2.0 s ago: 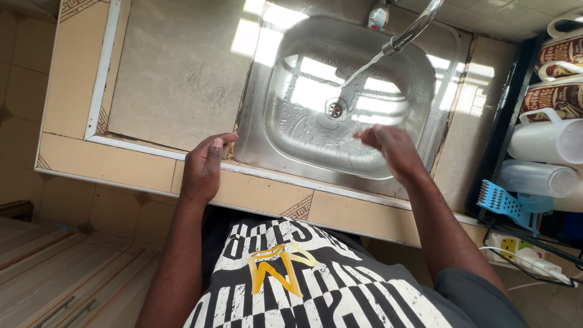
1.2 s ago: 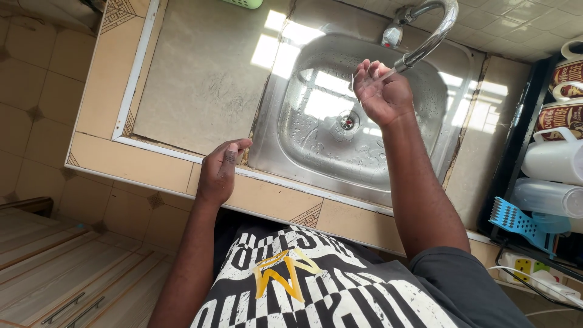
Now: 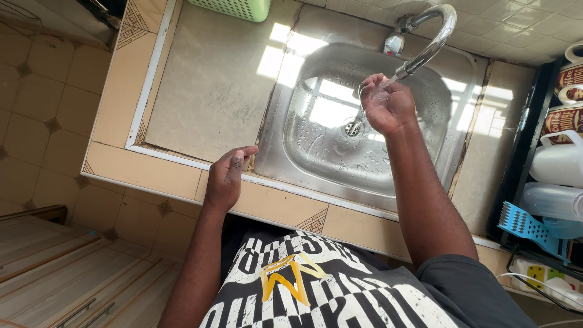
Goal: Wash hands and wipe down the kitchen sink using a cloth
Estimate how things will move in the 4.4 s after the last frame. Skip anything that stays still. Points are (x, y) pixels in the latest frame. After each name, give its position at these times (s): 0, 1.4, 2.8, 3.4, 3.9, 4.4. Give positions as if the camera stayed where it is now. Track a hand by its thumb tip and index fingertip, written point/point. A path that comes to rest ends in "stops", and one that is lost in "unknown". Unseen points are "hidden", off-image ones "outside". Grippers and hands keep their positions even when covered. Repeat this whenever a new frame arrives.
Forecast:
right hand: (380, 83)/(381, 77) (383, 90)/(375, 87) (366, 124)/(365, 121) (374, 125)/(358, 132) (379, 87)/(382, 82) (380, 88)/(383, 84)

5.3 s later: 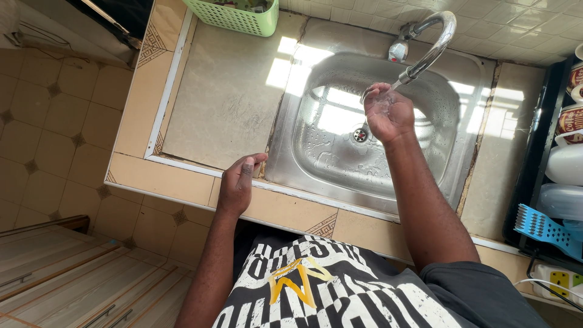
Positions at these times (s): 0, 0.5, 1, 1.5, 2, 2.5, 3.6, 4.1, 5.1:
right hand: (383, 92)/(388, 86) (389, 105)/(395, 102) (484, 164)/(484, 161) (491, 129)/(477, 123) (406, 101)/(397, 97) (382, 96)/(384, 87) (386, 91)/(389, 85) (416, 113)/(424, 108) (442, 82)/(416, 88)

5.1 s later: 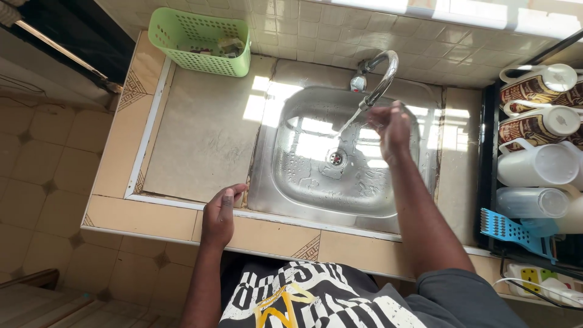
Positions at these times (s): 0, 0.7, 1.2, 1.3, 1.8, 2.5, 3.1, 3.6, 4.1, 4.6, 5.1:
right hand: (398, 103)/(377, 110) (348, 117)/(350, 115) (348, 119)/(351, 115) (347, 120)/(349, 117) (351, 120)/(354, 119) (444, 106)/(451, 101) (390, 80)/(387, 91) (353, 121)/(346, 117) (345, 120)/(340, 115) (353, 126)/(344, 119) (350, 109)/(342, 103)

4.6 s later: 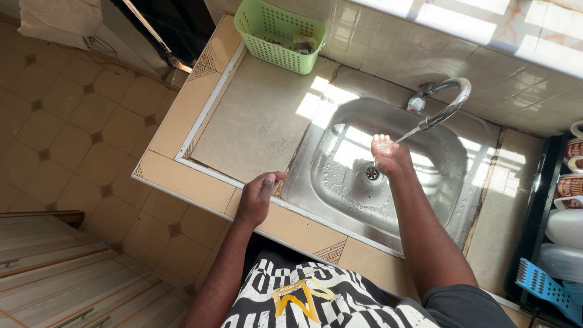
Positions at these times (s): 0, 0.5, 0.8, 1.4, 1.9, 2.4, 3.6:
chrome tap knob with red mark: (416, 105) (416, 105) (416, 105) (416, 105) (416, 105) (416, 105) (428, 109)
left hand: (269, 176)/(285, 176) (269, 176)/(284, 176) (270, 176)/(285, 176) (270, 176)/(285, 176) (271, 176)/(286, 177) (271, 176)/(286, 177) (284, 183)/(293, 181)
right hand: (395, 146)/(388, 137) (398, 129)/(390, 122) (395, 143)/(391, 137) (374, 130)/(366, 130) (367, 144)/(360, 148) (385, 127)/(383, 133) (427, 105)/(423, 107)

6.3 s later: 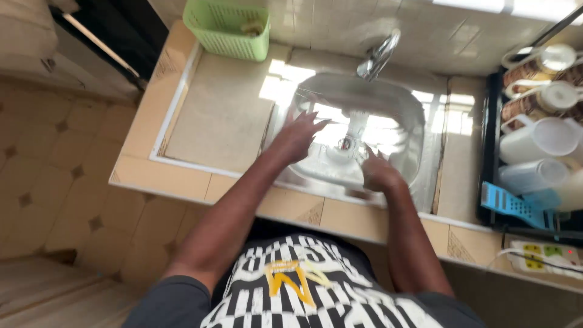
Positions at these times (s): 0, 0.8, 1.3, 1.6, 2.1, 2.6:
left hand: (313, 131)/(313, 105) (236, 254)/(235, 250) (216, 261)/(218, 266) (225, 262)/(226, 275) (208, 291)/(205, 309) (208, 308)/(211, 317)

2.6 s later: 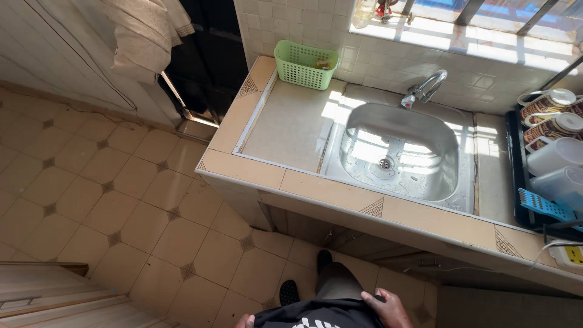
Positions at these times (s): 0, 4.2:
left hand: (251, 310)/(252, 322) (261, 304)/(283, 301)
right hand: (363, 290)/(384, 300) (488, 278)/(455, 280)

